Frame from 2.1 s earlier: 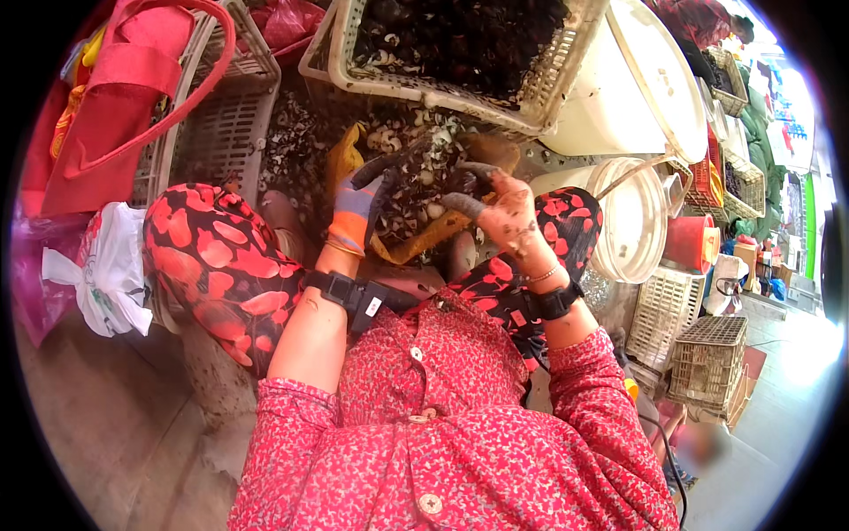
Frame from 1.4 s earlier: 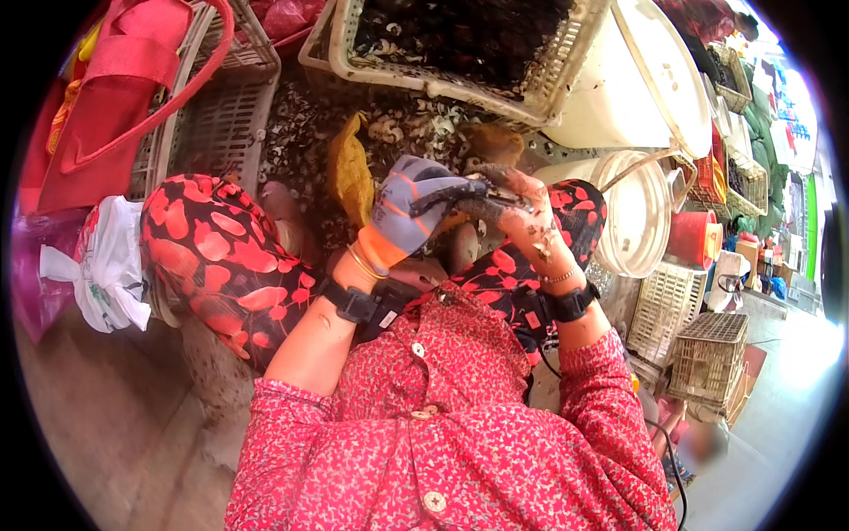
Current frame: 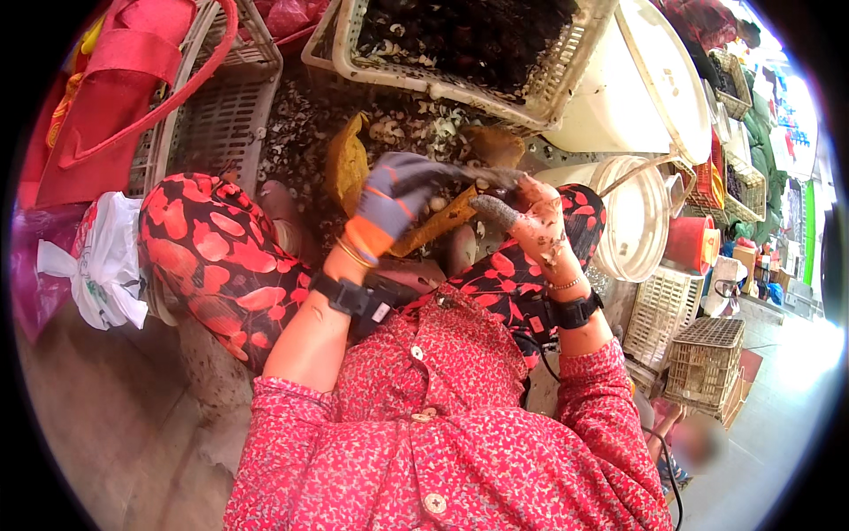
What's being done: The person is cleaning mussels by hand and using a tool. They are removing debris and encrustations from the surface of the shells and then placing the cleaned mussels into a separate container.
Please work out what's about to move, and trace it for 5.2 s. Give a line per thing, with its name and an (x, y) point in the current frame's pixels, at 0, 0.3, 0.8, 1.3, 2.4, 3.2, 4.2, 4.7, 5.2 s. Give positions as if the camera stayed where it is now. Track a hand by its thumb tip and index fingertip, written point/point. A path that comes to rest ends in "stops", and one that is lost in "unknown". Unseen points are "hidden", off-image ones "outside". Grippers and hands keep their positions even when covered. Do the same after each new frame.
small peeling knife: (467, 175) (450, 154) (450, 164) (454, 176) (422, 151) (437, 151) (445, 159) (432, 155) (452, 160)
round water chestnut: (496, 189) (486, 166) (484, 159) (466, 190) (478, 185) (466, 182) (474, 180) stops
left hand: (434, 182)/(451, 168) (421, 174)/(437, 156) (419, 183)/(432, 167) (430, 190)/(449, 171) (390, 170)/(404, 157) (418, 175)/(428, 153) (421, 183)/(437, 163) (408, 174)/(421, 154) (424, 180)/(437, 162)
right hand: (478, 202)/(482, 181) (480, 185)/(488, 155) (484, 178)/(499, 147) (457, 206)/(458, 193) (465, 202)/(472, 174) (486, 178)/(473, 163) (487, 178)/(477, 167) (487, 187)/(481, 166) (489, 177)/(478, 163)

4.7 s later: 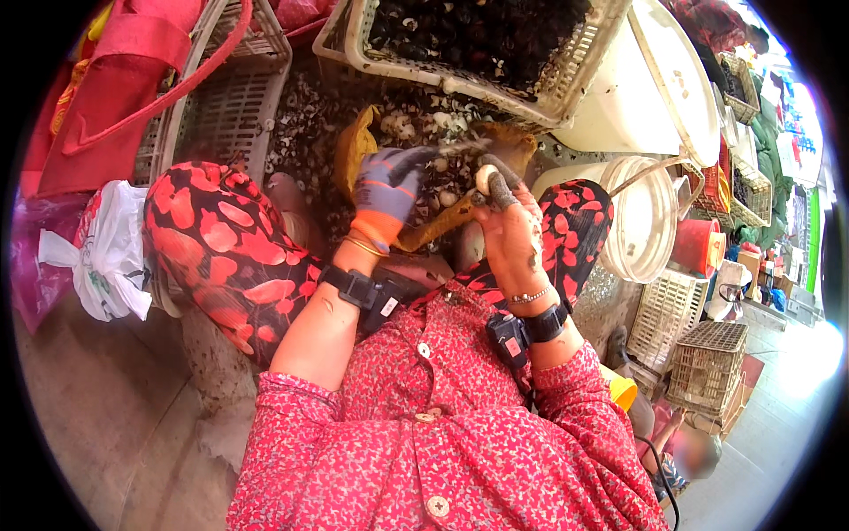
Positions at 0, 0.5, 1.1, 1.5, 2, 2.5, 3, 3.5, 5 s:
small peeling knife: (446, 150) (466, 155) (453, 150) (502, 180) (458, 153) (447, 144) (440, 139) (431, 126) (484, 180)
round water chestnut: (487, 178) (488, 173) (489, 172) (493, 165) (481, 179) (478, 183) (500, 129) hidden hidden
left hand: (421, 169)/(435, 149) (437, 175)/(451, 157) (425, 169)/(441, 152) (452, 184)/(478, 166) (430, 180)/(441, 157) (425, 168)/(432, 151) (414, 159)/(416, 144) (413, 151)/(412, 136) (452, 180)/(469, 167)
right hand: (500, 184)/(495, 163) (502, 174)/(492, 160) (498, 183)/(496, 157) (507, 176)/(495, 160) (496, 183)/(485, 166) (494, 180)/(474, 158) (523, 120)/(511, 107) (460, 60)/(461, 62) (489, 190)/(491, 165)

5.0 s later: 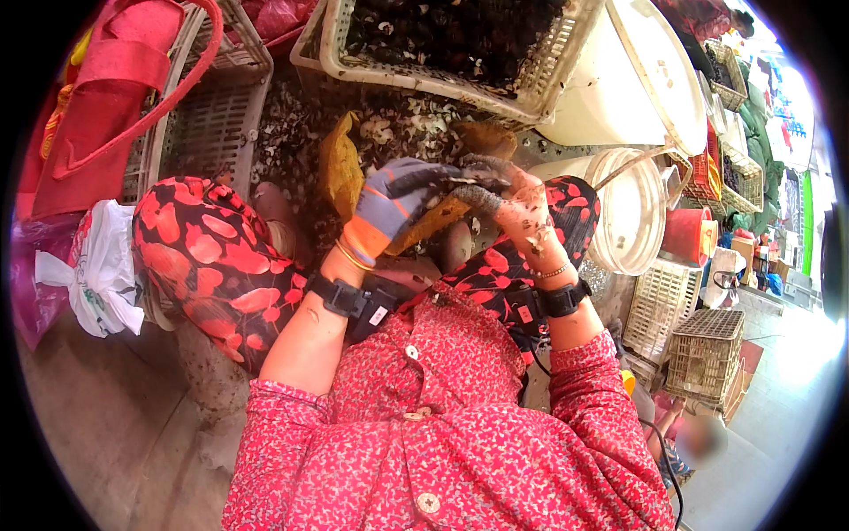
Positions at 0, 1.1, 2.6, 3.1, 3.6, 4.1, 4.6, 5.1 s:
small peeling knife: (462, 181) (486, 198) (468, 179) (483, 192) (443, 164) (441, 166) (442, 164) (433, 161)
round water chestnut: hidden hidden (484, 187) (488, 187) (484, 166) (465, 199) (466, 189) (465, 191)
left hand: (430, 183)/(445, 169) (439, 192)/(458, 179) (426, 184)/(438, 165) (440, 195)/(459, 180) (403, 181)/(418, 163) (423, 190)/(429, 165) (418, 179)/(438, 160) (399, 175)/(415, 159)
right hand: (465, 191)/(467, 166) (473, 204)/(470, 169) (456, 205)/(459, 173) (481, 202)/(480, 165) (480, 185)/(494, 148) (479, 212)/(467, 192) (456, 211)/(457, 184) (454, 214)/(458, 186)

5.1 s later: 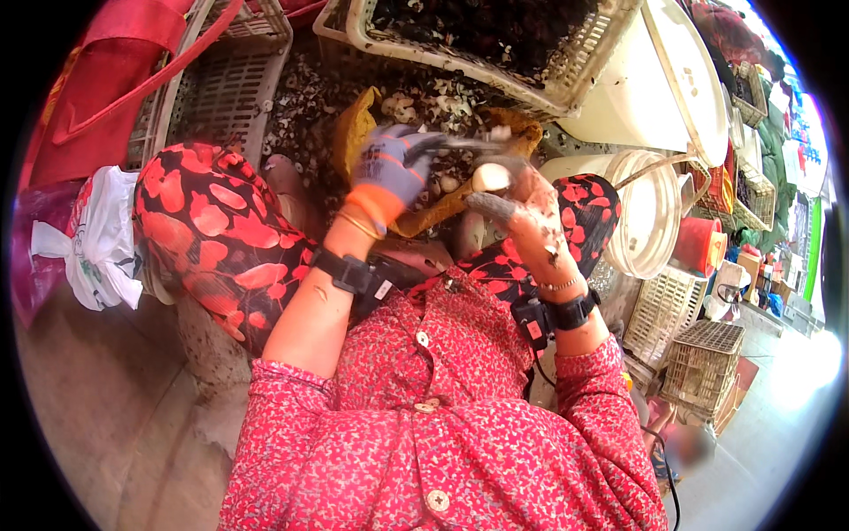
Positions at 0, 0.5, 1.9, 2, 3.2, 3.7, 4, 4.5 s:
small peeling knife: (456, 143) (449, 126) (461, 143) (472, 143) (469, 146) (469, 142) (486, 155) (491, 157)
round water chestnut: hidden (511, 204) (492, 204) (494, 202) (497, 168) (486, 166) (489, 170) (499, 153)
round water chestnut: (491, 177) (497, 163) (484, 165) (484, 164) (506, 205) (493, 201) (499, 204) (504, 204)
left hand: (420, 155)/(438, 140) (418, 146)/(439, 123) (441, 169)/(453, 150) (449, 168)/(463, 152) (439, 166)/(455, 150) (444, 165)/(460, 145) (446, 166)/(463, 152) (446, 171)/(470, 151)
right hand: (478, 199)/(483, 171) (519, 166)/(502, 148) (501, 164)/(494, 154) (503, 165)/(494, 157) (511, 169)/(499, 156) (503, 172)/(493, 158) (503, 171)/(493, 153) (515, 172)/(504, 153)

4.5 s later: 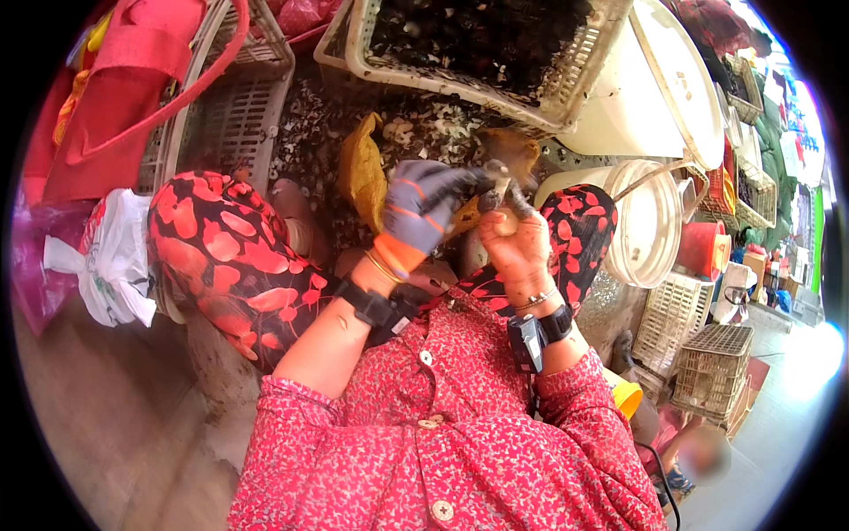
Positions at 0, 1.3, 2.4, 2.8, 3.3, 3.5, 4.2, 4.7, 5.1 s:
small peeling knife: (488, 178) (420, 120) (465, 158) (452, 163) (456, 161) (483, 179) (487, 179) (480, 170) (491, 185)
round water chestnut: hidden hidden (467, 202) (502, 185) (488, 195) (491, 194) (489, 193) (519, 180) (494, 212)
left hand: (445, 194)/(467, 173) (401, 155)/(399, 138) (436, 178)/(444, 168) (438, 184)/(451, 166) (435, 188)/(457, 169) (450, 192)/(471, 177) (446, 193)/(472, 179) (437, 188)/(453, 169) (449, 191)/(470, 175)
right hand: (512, 191)/(501, 173) (434, 61)/(441, 55) (459, 222)/(463, 185) (489, 203)/(495, 175) (476, 218)/(477, 185) (485, 214)/(482, 187) (485, 212)/(486, 182) (503, 198)/(516, 157) (493, 231)/(488, 194)

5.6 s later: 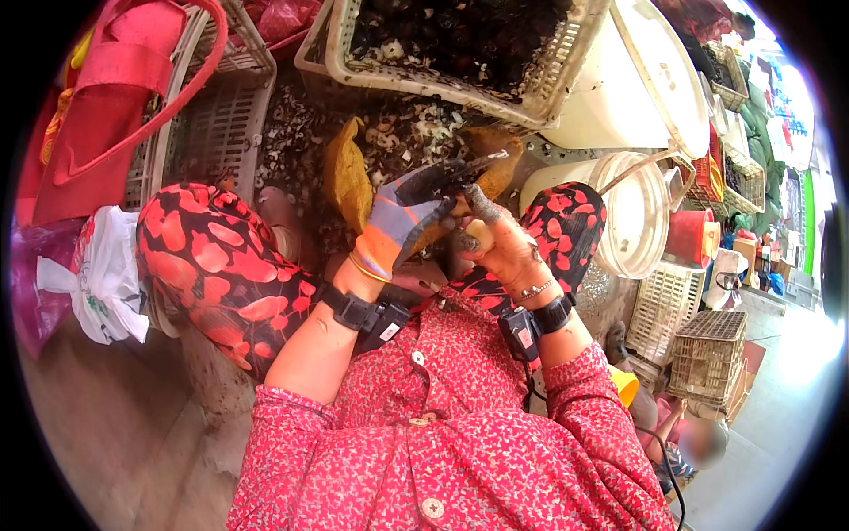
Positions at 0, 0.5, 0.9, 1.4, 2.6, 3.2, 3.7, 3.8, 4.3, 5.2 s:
small peeling knife: (475, 165) (475, 177) (442, 161) (459, 162) (463, 176) (413, 168) (430, 154) (456, 162) (448, 164) (447, 164)
round water chestnut: (476, 236) hidden hidden hidden hidden hidden (489, 227) (493, 223) (481, 222) (483, 225)
round water chestnut: hidden (496, 192) (486, 190) (508, 162) (481, 194) (478, 199) (472, 183) (482, 180) (469, 182) (473, 185)
left hand: (455, 202)/(461, 173) (431, 192)/(443, 167) (423, 186)/(436, 169) (421, 184)/(432, 166) (422, 188)/(440, 172) (406, 177)/(419, 160) (410, 179)/(424, 158) (424, 185)/(441, 164) stops
right hand: (477, 197)/(455, 202) (483, 202)/(480, 184) (473, 207)/(482, 179) (488, 179)/(507, 147) (465, 224)/(473, 182) (470, 220)/(473, 181) (497, 190)/(482, 176) (499, 187)/(484, 173) (489, 181)/(479, 166) (490, 185)/(480, 170)

